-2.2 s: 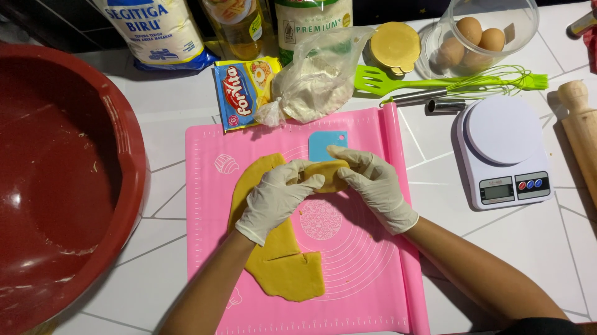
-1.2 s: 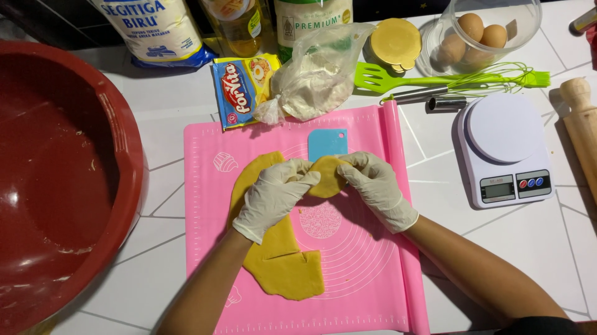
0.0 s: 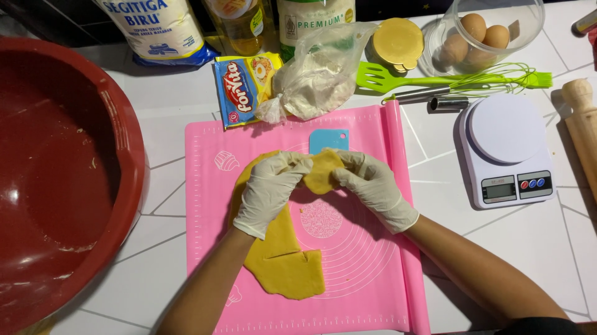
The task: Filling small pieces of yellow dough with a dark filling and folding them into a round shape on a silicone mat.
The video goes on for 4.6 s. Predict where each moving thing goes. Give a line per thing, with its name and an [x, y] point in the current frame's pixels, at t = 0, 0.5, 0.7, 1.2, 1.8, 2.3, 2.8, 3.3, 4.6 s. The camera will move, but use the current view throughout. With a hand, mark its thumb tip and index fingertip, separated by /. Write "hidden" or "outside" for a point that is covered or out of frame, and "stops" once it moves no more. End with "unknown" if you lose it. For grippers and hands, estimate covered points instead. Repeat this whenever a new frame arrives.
left hand: [310, 165]/[310, 159] [326, 178]/[318, 167] [317, 176]/[310, 164] [325, 182]/[318, 170] [324, 183]/[318, 174] [325, 183]/[318, 171] [329, 174]/[323, 163] [327, 167]/[323, 160] [321, 168]/[315, 160]

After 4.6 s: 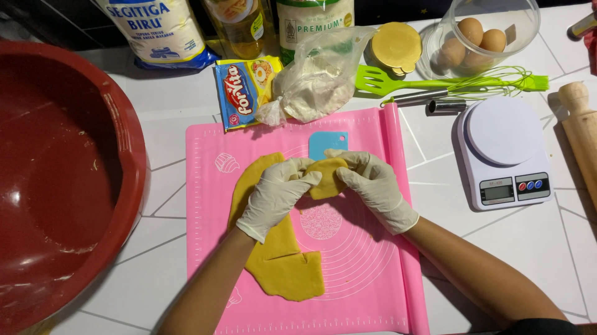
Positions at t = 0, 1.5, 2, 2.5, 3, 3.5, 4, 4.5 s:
left hand: [320, 170]/[315, 162] [327, 187]/[321, 176] [329, 189]/[321, 181] [330, 182]/[322, 176] [334, 180]/[328, 167] [329, 184]/[321, 178] [332, 184]/[326, 175] [323, 182]/[319, 176]
right hand: [337, 162]/[339, 153] [327, 172]/[328, 163] [329, 175]/[330, 171] [324, 172]/[326, 169] [334, 164]/[333, 161] [332, 168]/[332, 160] [335, 163]/[335, 155] [329, 172]/[330, 164]

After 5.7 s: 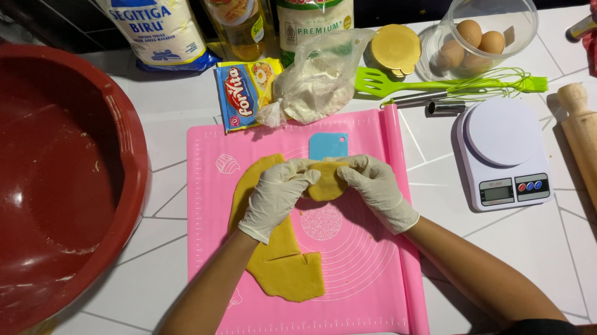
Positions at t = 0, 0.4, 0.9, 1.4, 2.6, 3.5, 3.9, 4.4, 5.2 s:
small piece of yellow dough: [327, 181] [324, 169] [327, 172] [329, 177] [327, 175] [325, 176] [325, 179] [325, 175] [331, 187]
left hand: [323, 171]/[317, 163] [318, 172]/[308, 155] [327, 172]/[322, 157] [325, 179]/[322, 166] [325, 184]/[317, 172] [324, 171]/[320, 160] [325, 174]/[320, 165] [321, 170]/[318, 166] [332, 185]/[326, 176]
right hand: [329, 165]/[330, 162] [330, 170]/[332, 162] [336, 166]/[337, 159] [333, 159]/[334, 157] [339, 158]/[340, 148] [329, 166]/[331, 155] [330, 170]/[330, 157] [330, 170]/[334, 163] [331, 171]/[332, 166]

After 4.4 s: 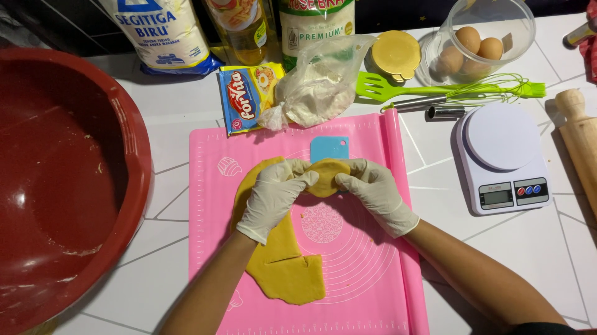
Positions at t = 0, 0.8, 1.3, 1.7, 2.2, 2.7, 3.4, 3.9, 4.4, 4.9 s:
small piece of yellow dough: [326, 178] [332, 190] [329, 182] [329, 181] [328, 176] [324, 181] [332, 182] [334, 181] [332, 175] [331, 187]
left hand: [322, 173]/[319, 169] [333, 188]/[327, 179] [331, 182]/[326, 170] [336, 181]/[329, 170] [323, 177]/[317, 169] [329, 173]/[321, 160] [331, 189]/[327, 174] [326, 189]/[317, 174] [341, 182]/[334, 160] [335, 186]/[330, 172]
right hand: [332, 173]/[335, 166] [332, 175]/[333, 169] [323, 174]/[324, 168] [332, 177]/[335, 167] [316, 173]/[316, 161] [322, 188]/[325, 168] [338, 163]/[336, 163] [338, 166]/[340, 161] [335, 176]/[337, 166] [336, 170]/[337, 162]

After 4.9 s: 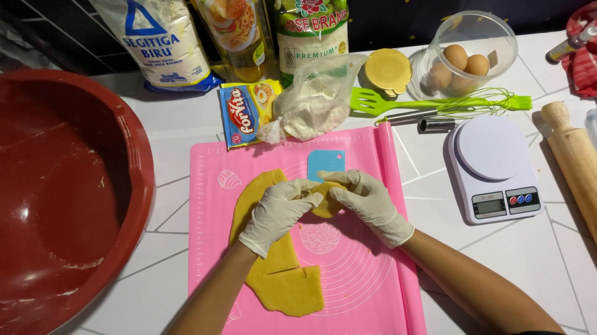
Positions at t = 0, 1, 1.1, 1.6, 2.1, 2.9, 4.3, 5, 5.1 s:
right hand: [332, 182]/[333, 174] [331, 186]/[332, 184] [328, 184]/[329, 178] [316, 198]/[319, 189] [317, 200]/[322, 185] [330, 192]/[331, 185] [308, 191]/[314, 176] [326, 188]/[327, 174] [330, 182]/[330, 173]

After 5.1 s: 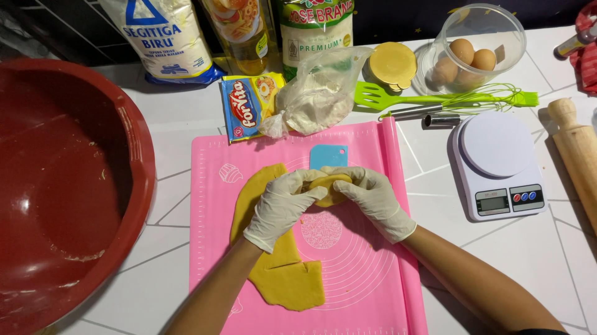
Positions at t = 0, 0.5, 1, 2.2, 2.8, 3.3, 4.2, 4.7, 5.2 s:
small piece of yellow dough: [329, 190] [328, 194] [324, 187] [326, 181] [324, 186] [323, 183] [322, 176] [322, 177] [320, 184]
left hand: [331, 190]/[326, 174] [330, 188]/[325, 174] [331, 189]/[323, 170] [333, 185]/[327, 174] [335, 189]/[325, 168] [319, 187]/[309, 169] [328, 180]/[318, 164] [324, 184]/[315, 166] [328, 191]/[318, 172]
right hand: [332, 177]/[332, 168] [327, 177]/[327, 173] [322, 182]/[324, 173] [334, 179]/[337, 168] [329, 180]/[332, 170] [319, 186]/[323, 170] [329, 180]/[332, 171] [331, 179]/[333, 168] [321, 182]/[323, 170]

